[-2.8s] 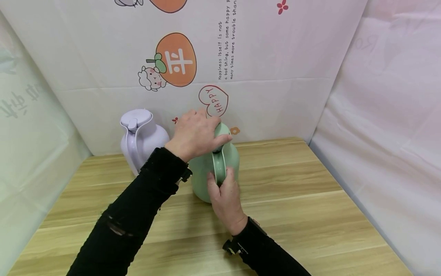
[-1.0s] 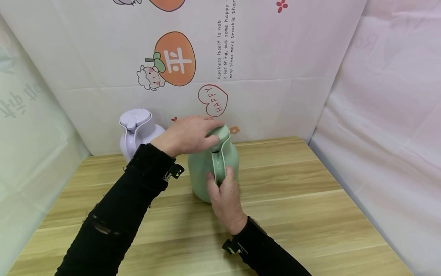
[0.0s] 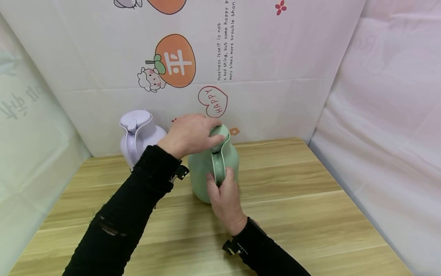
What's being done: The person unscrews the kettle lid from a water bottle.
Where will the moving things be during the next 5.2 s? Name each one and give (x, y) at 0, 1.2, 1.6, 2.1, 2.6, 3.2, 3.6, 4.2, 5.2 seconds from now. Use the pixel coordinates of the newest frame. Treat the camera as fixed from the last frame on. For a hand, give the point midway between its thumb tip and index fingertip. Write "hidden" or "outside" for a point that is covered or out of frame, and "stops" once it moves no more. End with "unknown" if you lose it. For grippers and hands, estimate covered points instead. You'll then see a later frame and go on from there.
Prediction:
left hand: (225, 135) (225, 133) (225, 131) (225, 131) (225, 125) (225, 130) stops

